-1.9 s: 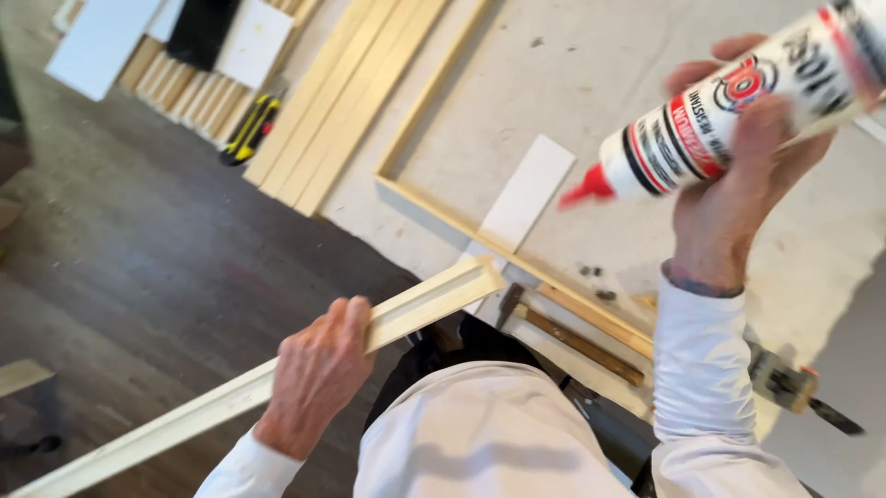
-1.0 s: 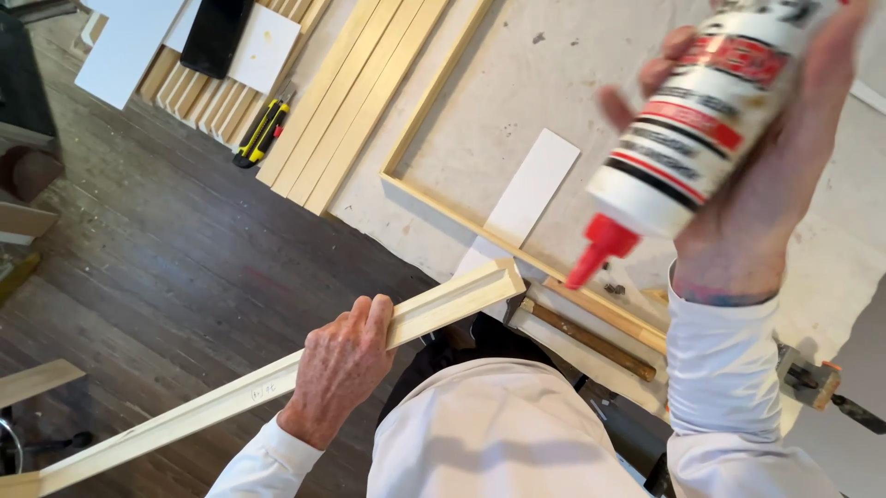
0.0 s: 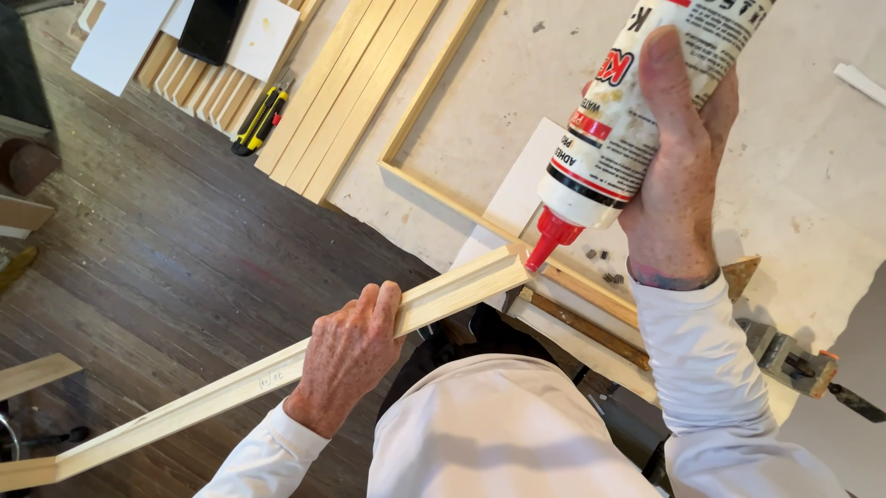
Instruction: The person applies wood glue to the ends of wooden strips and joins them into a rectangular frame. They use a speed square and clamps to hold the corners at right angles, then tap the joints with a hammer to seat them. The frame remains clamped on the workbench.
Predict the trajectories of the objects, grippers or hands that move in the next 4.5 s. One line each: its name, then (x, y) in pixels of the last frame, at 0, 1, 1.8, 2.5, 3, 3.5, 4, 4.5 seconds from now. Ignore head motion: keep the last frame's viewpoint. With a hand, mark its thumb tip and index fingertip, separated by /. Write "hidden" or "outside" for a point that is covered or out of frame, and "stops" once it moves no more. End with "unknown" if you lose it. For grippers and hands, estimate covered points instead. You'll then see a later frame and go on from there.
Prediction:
white glue bottle with red nozzle: (634, 111) (626, 71) (585, 55) (599, 56) stops
L-shaped wooden frame half: (256, 379) (262, 375) (277, 364) (223, 386) (184, 413) (127, 461) outside outside
left hand: (380, 319)/(384, 312) (384, 318)/(389, 313) (380, 311)/(390, 302) (341, 307)/(344, 309) (305, 339)/(311, 339) (264, 367)/(252, 371) (216, 412)/(200, 417) (233, 420)/(218, 423)
right hand: (660, 44)/(677, 10) (635, 15)/outside (567, 79)/outside (493, 258)/(554, 228) (456, 299)/(485, 291) (423, 315)/(442, 313) (366, 301)/(360, 257) (348, 383)/(338, 313)

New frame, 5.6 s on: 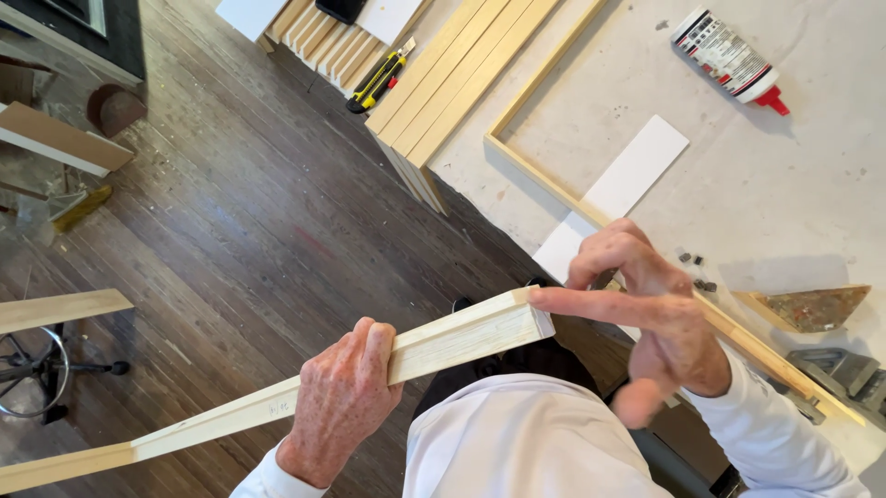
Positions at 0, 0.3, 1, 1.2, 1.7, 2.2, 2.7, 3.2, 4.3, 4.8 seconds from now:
right hand: (643, 416)/(540, 293) (678, 418)/(544, 285) (696, 405)/(539, 280) (697, 397)/(541, 278) (709, 403)/(541, 279) (743, 394)/(568, 278) (786, 453)/(574, 344) (760, 417)/(572, 313) (758, 380)/(560, 295) (744, 383)/(552, 281)

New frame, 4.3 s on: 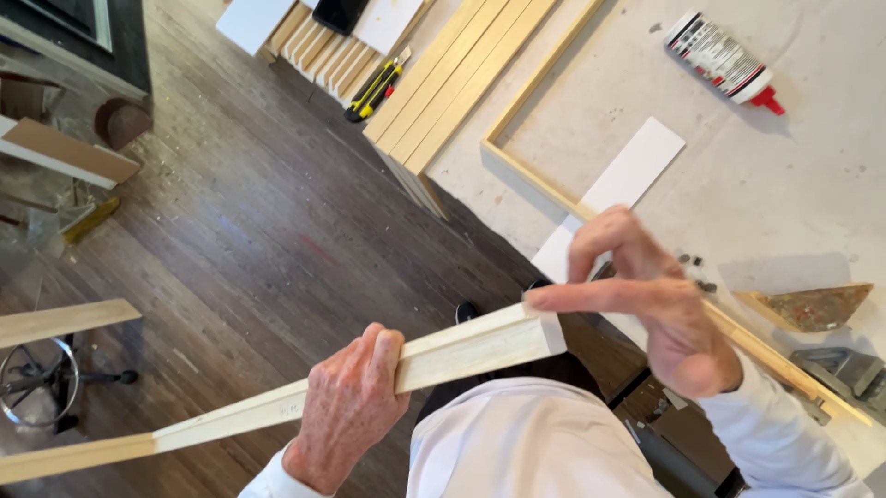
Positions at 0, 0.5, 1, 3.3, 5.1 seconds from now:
L-shaped wooden frame half: (274, 407) (275, 405) (274, 398) (331, 278) (796, 193)
left hand: (388, 352)/(390, 358) (389, 351)/(390, 357) (385, 351)/(386, 354) (344, 279)/(323, 281) unknown
right hand: (730, 380)/(545, 299) (717, 384)/(537, 284) (733, 403)/(554, 293) (563, 363)/(562, 346) outside

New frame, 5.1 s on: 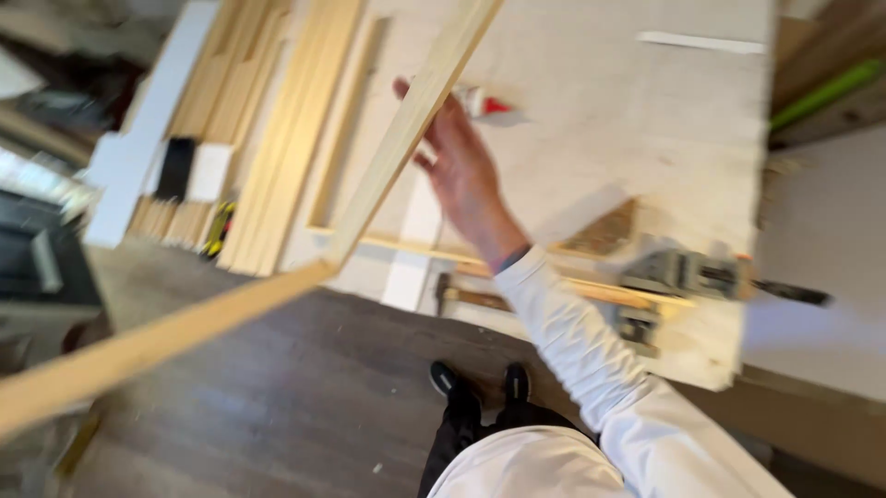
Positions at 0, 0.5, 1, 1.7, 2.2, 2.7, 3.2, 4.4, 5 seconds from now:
L-shaped wooden frame half: (371, 194) (612, 75) outside outside (593, 10) (606, 13) outside outside outside
right hand: (443, 110)/(426, 84) outside/(840, 94) (789, 215)/(839, 181) (705, 124)/(747, 105) (696, 123)/(737, 102) (701, 131)/(728, 120) (699, 131)/(740, 118) (706, 137)/(752, 116) (704, 140)/(748, 120)

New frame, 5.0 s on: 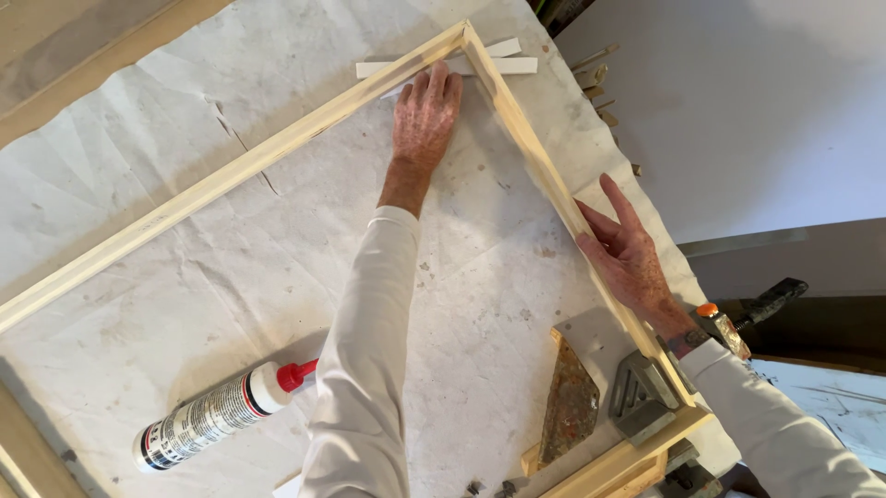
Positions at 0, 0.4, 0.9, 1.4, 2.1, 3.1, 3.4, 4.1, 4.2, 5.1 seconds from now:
L-shaped wooden frame half: (325, 116) (333, 134) (292, 335) (292, 335) (292, 335) (644, 291) (638, 289) (626, 297) stops
paint-stained triangular square: (568, 401) (568, 401) (568, 401) (552, 390) (638, 399) (656, 399) stops
left hand: (438, 82)/(446, 86) (457, 131)/(456, 100) (486, 452)/(491, 431) (542, 438)/(526, 395) (632, 460)/(606, 404) (647, 456)/(608, 396) (650, 451)/(619, 397) outside/(586, 450) outside/(563, 488) outside
right hand: (584, 237)/(609, 177) (582, 244)/(604, 181) (772, 346)/(766, 284) (754, 440)/(770, 386) (746, 392)/(756, 354) (676, 349)/(690, 272) (675, 346)/(686, 274) (722, 362)/(736, 291) (789, 395)/(805, 330) outside/(806, 450)

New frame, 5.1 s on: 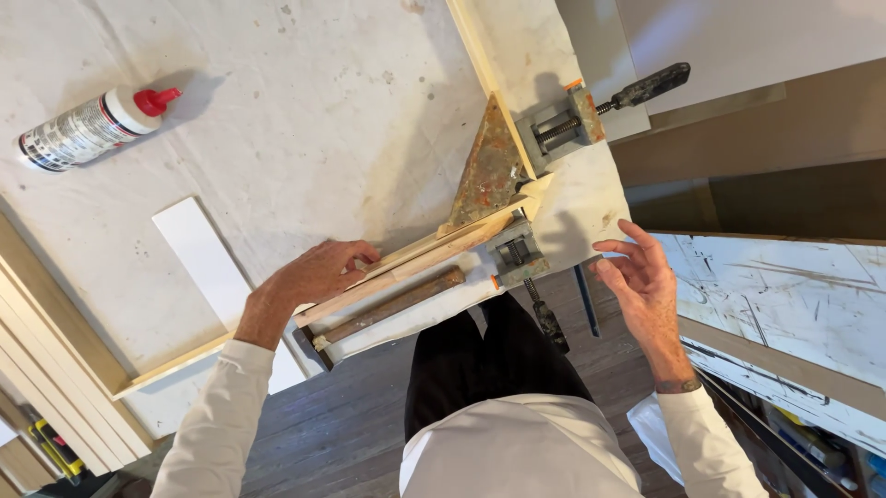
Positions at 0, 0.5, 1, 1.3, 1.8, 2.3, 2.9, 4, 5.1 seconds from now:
short scrap wood strip: (408, 270) (408, 270) (408, 270) (408, 270) (408, 270) (417, 269) (453, 252) (487, 234) (488, 227)
left hand: (361, 277)/(374, 263) (437, 325)/(448, 253) outside/(304, 400) (258, 457)/(243, 379) (288, 349)/(280, 338) (335, 316)/(331, 302) (373, 299)/(376, 286) (410, 252)/(421, 240) (488, 236)/(517, 216)
right hand: (602, 266)/(621, 222) (599, 351)/(569, 310) outside/(387, 447) outside/(431, 490) (540, 354)/(531, 326) (548, 327)/(552, 299) (535, 323)/(551, 288) (529, 324)/(534, 294) (544, 332)/(543, 317)

